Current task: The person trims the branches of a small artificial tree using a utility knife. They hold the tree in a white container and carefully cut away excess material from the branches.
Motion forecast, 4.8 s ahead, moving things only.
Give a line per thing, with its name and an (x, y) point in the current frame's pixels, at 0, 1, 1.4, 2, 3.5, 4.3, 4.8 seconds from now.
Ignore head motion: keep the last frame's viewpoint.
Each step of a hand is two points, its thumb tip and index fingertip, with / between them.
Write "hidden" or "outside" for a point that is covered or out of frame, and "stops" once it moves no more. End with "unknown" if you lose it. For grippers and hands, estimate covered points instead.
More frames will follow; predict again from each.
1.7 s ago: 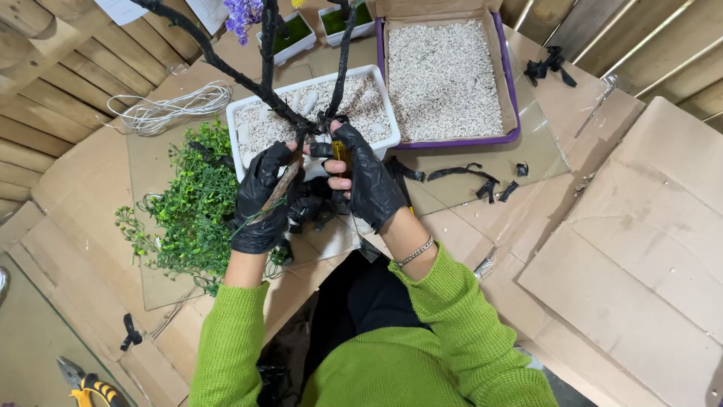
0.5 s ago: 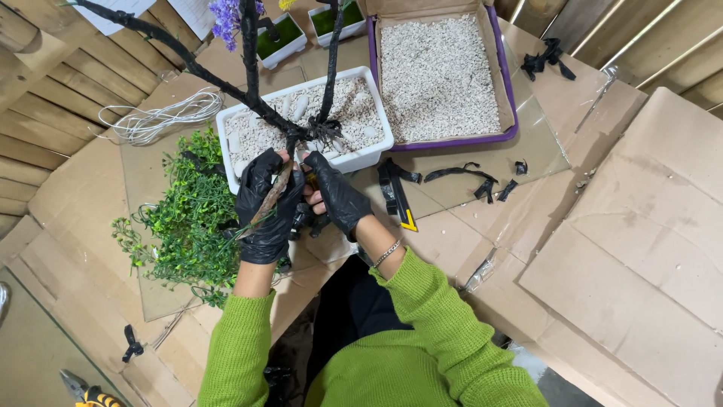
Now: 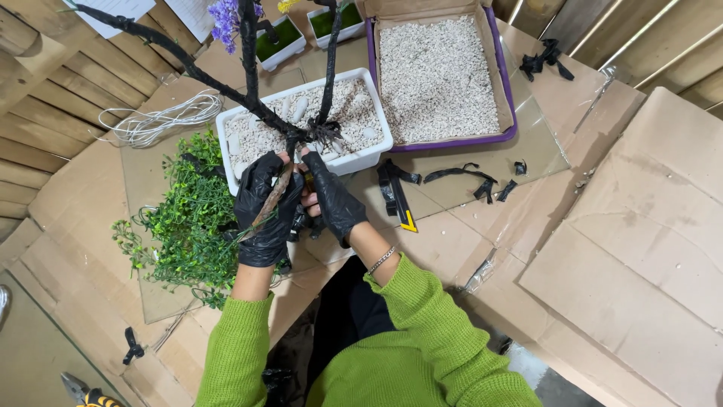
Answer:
yellow translucent lighter: (310, 183) (312, 179) (319, 163) (318, 159) (343, 178) (329, 155) (328, 159)
left hand: (300, 169)/(276, 149) (294, 183)/(281, 152) (304, 179)/(277, 152) (298, 174)/(280, 151) (294, 185)/(283, 157) (298, 185)/(286, 159) (274, 175)/(279, 153)
right hand: (303, 155)/(298, 178) (309, 145)/(296, 168) (314, 125)/(291, 159) (309, 119)/(287, 150) (346, 137)/(325, 161) (320, 112)/(294, 141) (318, 127)/(294, 152)

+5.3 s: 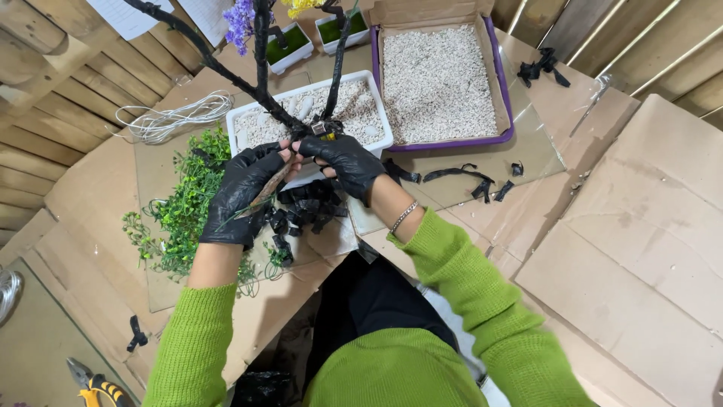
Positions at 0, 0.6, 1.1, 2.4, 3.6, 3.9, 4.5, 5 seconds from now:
yellow translucent lighter: (327, 136) (328, 123) (342, 119) (318, 170) (319, 169) (320, 173) (318, 166) (312, 156)
left hand: (291, 150)/(291, 141) (287, 154)/(299, 132) (295, 165)/(295, 133) (299, 159)/(297, 139) (297, 172)/(295, 142) stops
right hand: (297, 138)/(300, 149) (301, 134)/(309, 145) (318, 125)/(319, 134) (317, 145)/(310, 172) (318, 140)/(309, 171) (315, 159)/(316, 183) (318, 157)/(323, 185) (306, 140)/(311, 170)

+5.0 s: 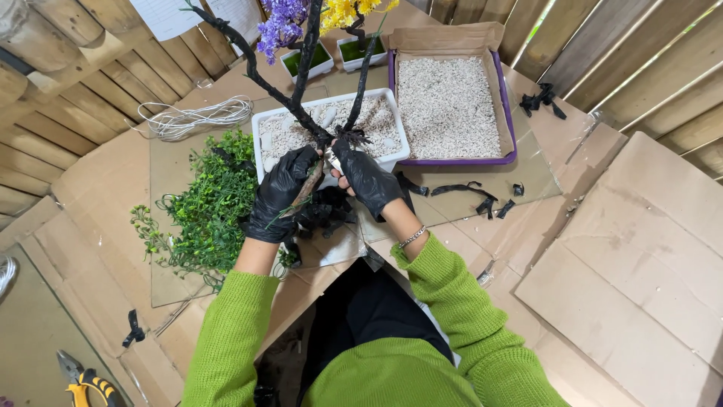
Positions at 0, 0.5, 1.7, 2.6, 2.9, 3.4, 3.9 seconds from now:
yellow translucent lighter: (334, 163) (335, 170) (339, 172) (335, 181) (332, 183) (337, 185) hidden
right hand: (331, 148)/(332, 176) (333, 156)/(335, 184) (335, 157)/(333, 175) (332, 162)/(332, 181) (327, 165)/(328, 181) (327, 146)/(336, 172) (354, 162)/(336, 161)

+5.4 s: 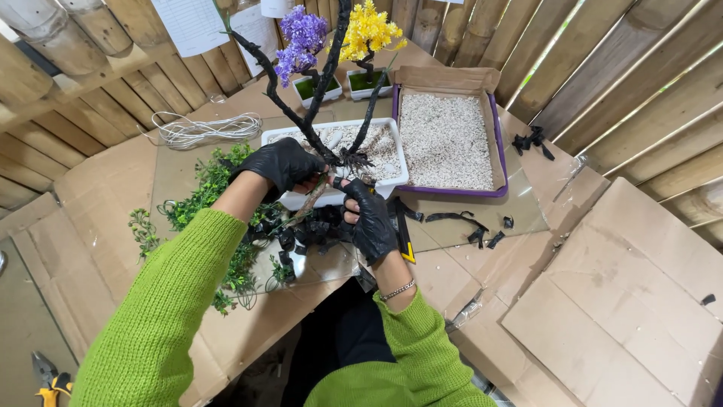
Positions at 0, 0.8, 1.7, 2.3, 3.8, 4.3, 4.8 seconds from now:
yellow translucent lighter: hidden (330, 200) (340, 211) (343, 185) stops
left hand: (334, 170)/(319, 178) (331, 166)/(314, 178) (300, 138)/(277, 145) (308, 161)/(307, 168) (332, 194)/(330, 182) (332, 192)/(329, 179) (326, 214)/(322, 203)
right hand: (354, 182)/(340, 173) (333, 178)/(326, 202) (354, 182)/(329, 211) (329, 175)/(327, 162) (324, 191)/(319, 169) (326, 193)/(322, 169) (332, 191)/(322, 167)

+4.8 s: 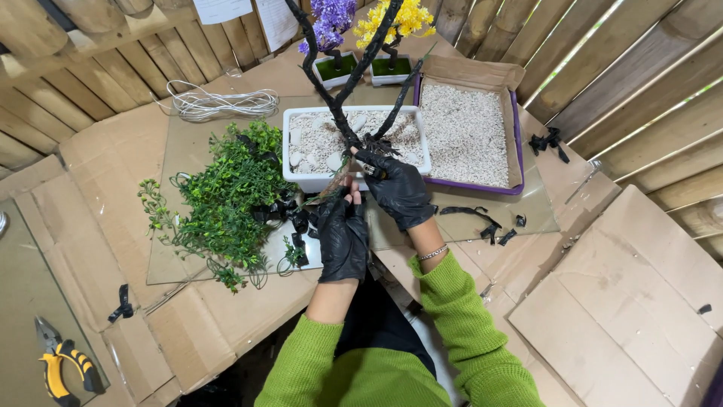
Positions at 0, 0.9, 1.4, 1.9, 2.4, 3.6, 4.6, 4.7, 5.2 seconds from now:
yellow translucent lighter: (371, 171) (368, 171) (369, 170) (371, 170) (374, 171) (380, 167) (397, 168) (402, 167) (397, 171)
left hand: (348, 196)/(343, 185) (338, 150)/(337, 154) (347, 157)/(344, 148) (349, 160)/(351, 142) (347, 163)/(337, 142) (342, 153)/(332, 164) (359, 152)/(361, 138) (358, 155)/(363, 141) (359, 158)/(372, 143)
right hand: (361, 172)/(353, 147) (367, 168)/(355, 146) (364, 172)/(356, 149) (366, 175)/(356, 149) (367, 174)/(357, 149) (349, 163)/(354, 148) (372, 166)/(376, 172) (371, 166)/(375, 171) (372, 170)/(370, 169)

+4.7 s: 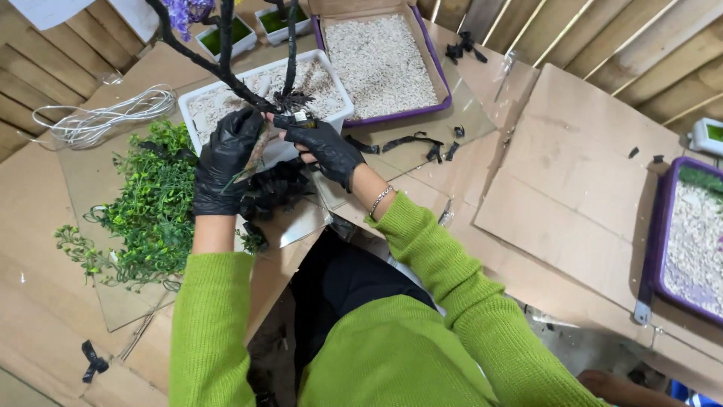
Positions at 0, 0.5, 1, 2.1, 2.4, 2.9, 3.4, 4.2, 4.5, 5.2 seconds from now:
yellow translucent lighter: (306, 121) (306, 128) (298, 130) (278, 108) (279, 108) (353, 148) (373, 171) (383, 170) (348, 166) (290, 150)
left hand: (265, 127)/(263, 109) (265, 129)/(269, 108) (260, 134)/(256, 109) (248, 129)/(251, 121) (242, 120)/(243, 124) (265, 142)/(252, 130) (267, 139)/(252, 126) (246, 130)/(247, 127) (249, 136)/(244, 123) (271, 141)/(260, 133)
right hand: (274, 132)/(281, 136) (280, 136)/(279, 136) (283, 135)/(269, 135) (262, 112)/(276, 125) (262, 115)/(275, 124) (343, 143)/(342, 142) (373, 180)/(375, 163) (383, 180)/(384, 163) (352, 166)/(348, 150) (260, 152)/(262, 135)

